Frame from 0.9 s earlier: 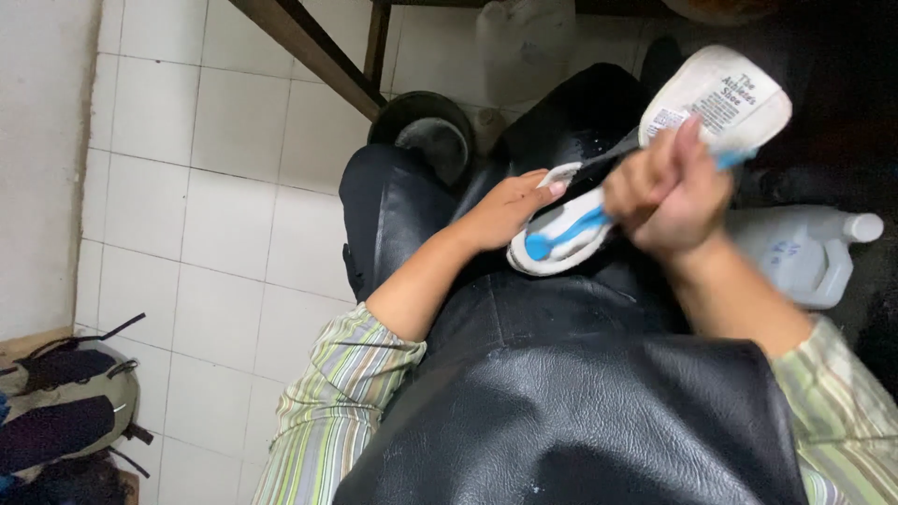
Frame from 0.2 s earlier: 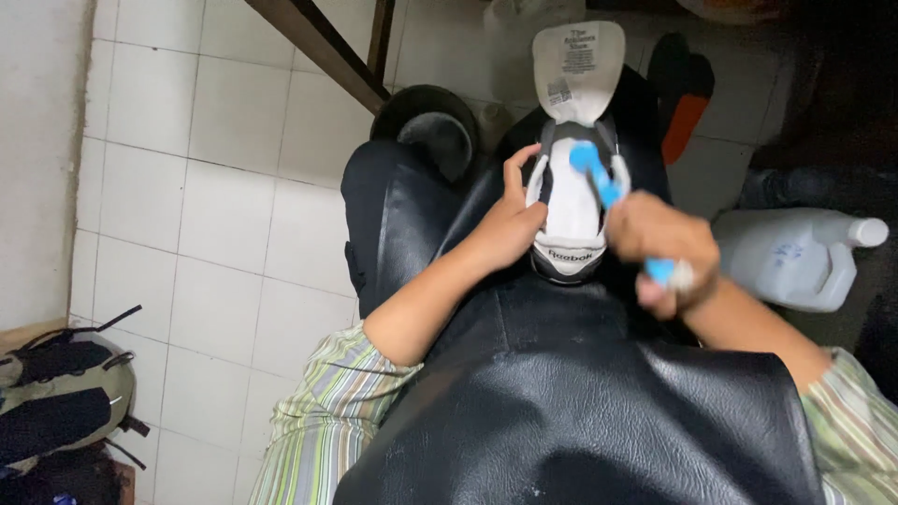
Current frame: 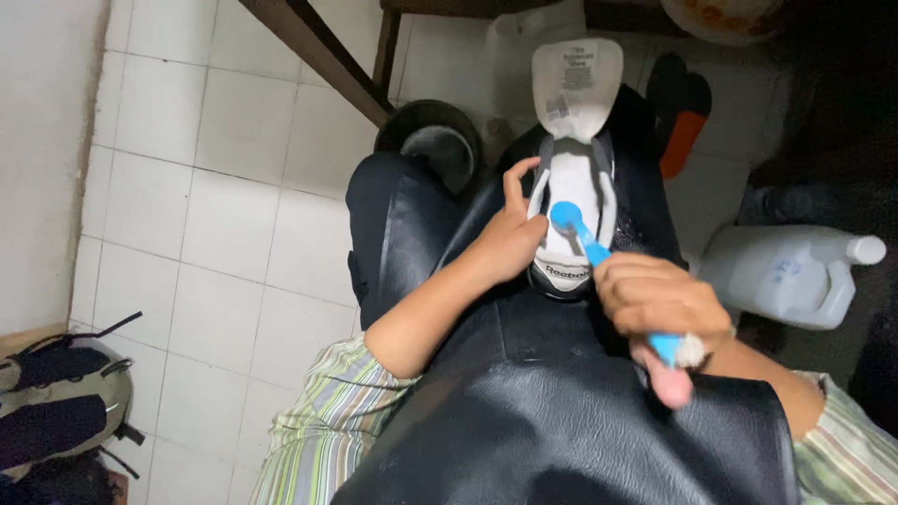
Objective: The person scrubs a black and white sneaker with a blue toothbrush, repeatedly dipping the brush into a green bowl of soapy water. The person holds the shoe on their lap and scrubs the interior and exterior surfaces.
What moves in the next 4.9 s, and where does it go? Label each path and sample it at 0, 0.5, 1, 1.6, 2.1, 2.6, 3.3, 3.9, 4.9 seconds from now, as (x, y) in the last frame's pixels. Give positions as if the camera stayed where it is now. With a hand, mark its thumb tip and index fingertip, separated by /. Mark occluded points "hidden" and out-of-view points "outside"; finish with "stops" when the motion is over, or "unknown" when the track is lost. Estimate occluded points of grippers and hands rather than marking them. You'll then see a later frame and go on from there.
black and white sneaker: (572, 194) (574, 188) (566, 186) (569, 191) (565, 184) (575, 185) (577, 189) (579, 187) outside
blue toothbrush: (606, 267) (600, 248) (584, 239) (565, 257) (589, 202) (607, 179) (634, 205) (622, 190) hidden
left hand: (542, 225)/(539, 165) (544, 224)/(545, 165) (537, 228)/(538, 170) (536, 227)/(539, 170) (538, 221)/(539, 163) (546, 219)/(548, 162) (529, 149)/(548, 168) (536, 154)/(599, 185) outside
right hand: (635, 350)/(622, 308) (646, 302)/(614, 308) (613, 258)/(594, 286) (598, 205)/(570, 226) (627, 243)/(590, 270) (649, 236)/(608, 255) (746, 245)/(663, 267) (660, 249)/(633, 257) unknown

